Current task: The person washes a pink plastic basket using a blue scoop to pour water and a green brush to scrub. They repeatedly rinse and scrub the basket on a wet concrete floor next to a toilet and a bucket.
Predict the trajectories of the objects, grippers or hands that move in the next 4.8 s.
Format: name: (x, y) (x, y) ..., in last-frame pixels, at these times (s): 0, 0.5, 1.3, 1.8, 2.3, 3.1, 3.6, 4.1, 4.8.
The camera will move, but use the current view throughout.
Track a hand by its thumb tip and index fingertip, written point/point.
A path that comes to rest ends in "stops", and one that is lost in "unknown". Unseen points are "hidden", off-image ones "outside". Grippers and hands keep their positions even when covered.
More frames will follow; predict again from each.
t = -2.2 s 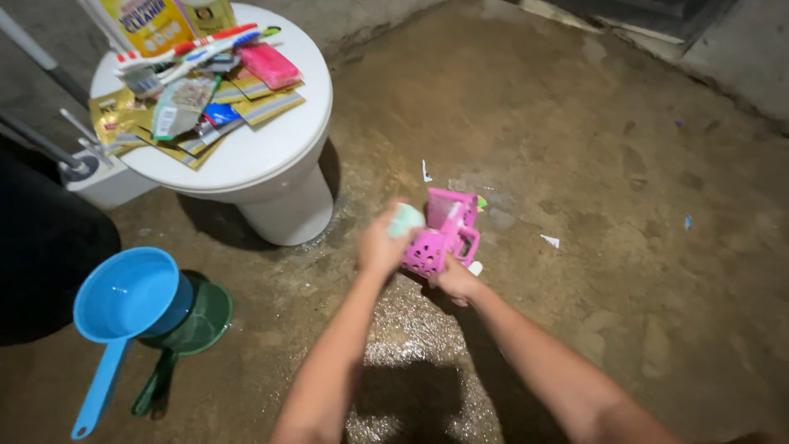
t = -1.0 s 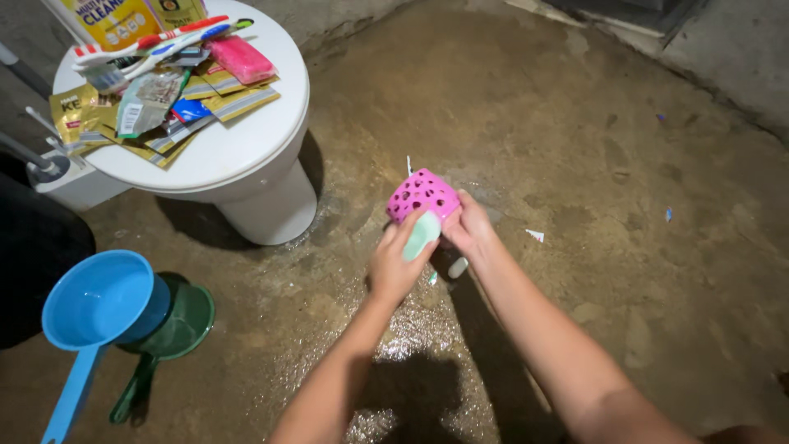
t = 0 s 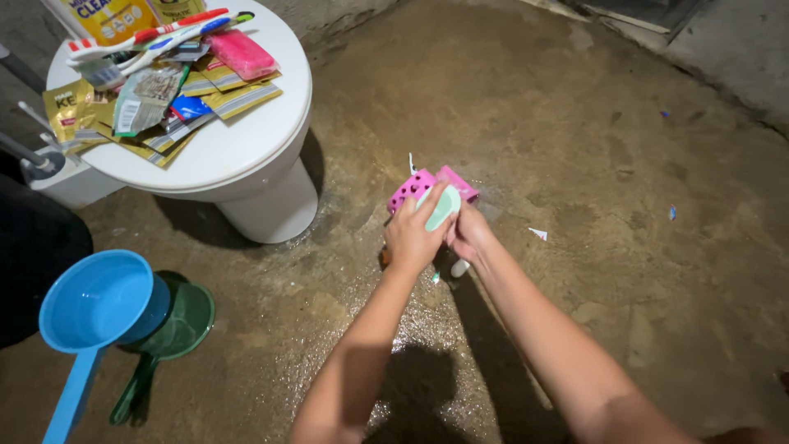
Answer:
pink plastic basket: (429, 197) (423, 221) (415, 250) (411, 235) (411, 225) (425, 225) (397, 239) (414, 232) (410, 234)
mint green scrub brush: (440, 207) (371, 212) (383, 220) (433, 235) (441, 214) (400, 262) (357, 237) (370, 215) (382, 182)
left hand: (451, 221)/(442, 187) (386, 203)/(359, 177) (384, 213)/(367, 194) (448, 242)/(416, 217) (456, 225)/(426, 202) (412, 272)/(388, 247) (369, 227)/(341, 223) (384, 216)/(357, 196) (393, 190)/(378, 160)
right hand: (455, 194)/(437, 196) (454, 233)/(435, 229) (439, 219)/(426, 232) (461, 217)/(460, 227) (460, 206)/(458, 216) (468, 219)/(457, 225) (442, 219)/(420, 226) (407, 267)/(422, 216) (397, 246)/(394, 231)

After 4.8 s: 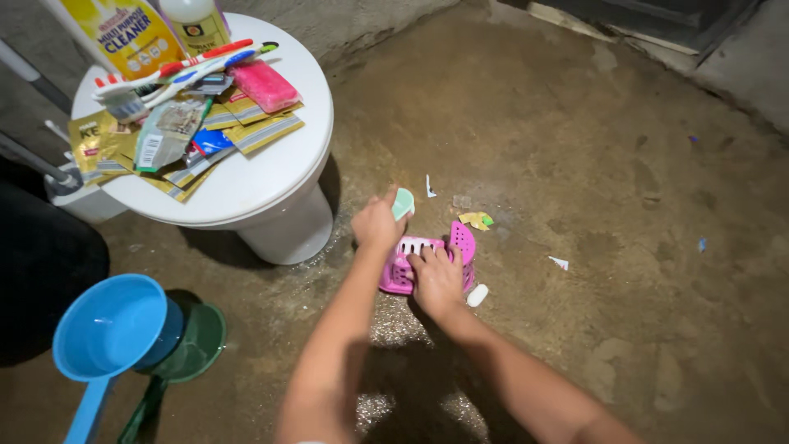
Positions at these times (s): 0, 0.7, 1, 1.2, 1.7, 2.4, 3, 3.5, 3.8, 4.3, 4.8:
pink plastic basket: (427, 261) (413, 253) (408, 258) (413, 253) (420, 233) (438, 248) (437, 269) (433, 269) (430, 259) stops
mint green scrub brush: (399, 206) (373, 239) (354, 218) (358, 220) (414, 248) (410, 252) (412, 259) (417, 261) (415, 261) (402, 265) (399, 246)
left hand: (410, 215)/(396, 184) (386, 253)/(377, 222) (366, 223)/(346, 198) (369, 221)/(347, 202) (433, 261)/(392, 241) (422, 255)/(397, 227) (417, 279)/(408, 240) (428, 275)/(412, 236) (420, 281)/(414, 241) (409, 285)/(411, 248) (407, 264)/(405, 231)
right hand: (413, 273)/(409, 258) (411, 271)/(398, 260) (411, 272)/(399, 264) (410, 270)/(411, 256) (435, 233)/(431, 227) (427, 278)/(442, 239) (424, 306)/(423, 273) (425, 317)/(440, 282) stops

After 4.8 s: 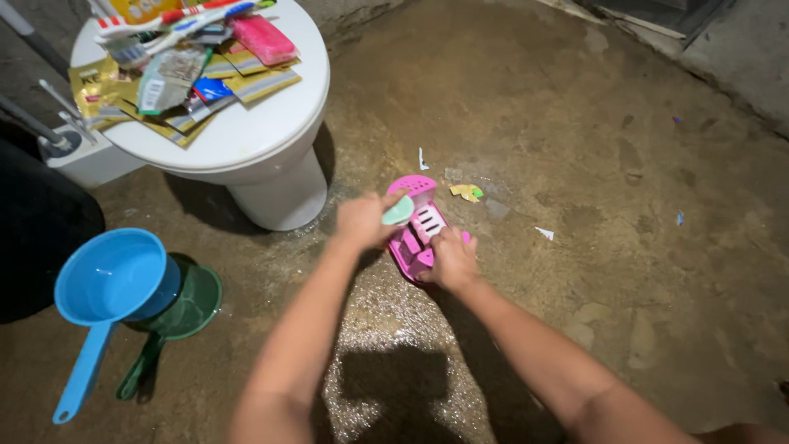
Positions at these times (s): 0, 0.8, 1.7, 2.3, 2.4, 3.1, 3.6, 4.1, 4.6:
mint green scrub brush: (396, 211) (393, 219) (387, 221) (403, 223) (400, 219) (406, 228) (406, 221) (398, 208) (412, 230)
left hand: (403, 227)/(402, 196) (395, 232)/(407, 204) (393, 236)/(397, 203) (405, 234)/(404, 205) (408, 230)/(401, 202) (413, 232)/(405, 203) (415, 234)/(405, 204) (408, 220)/(396, 193) (420, 237)/(416, 208)

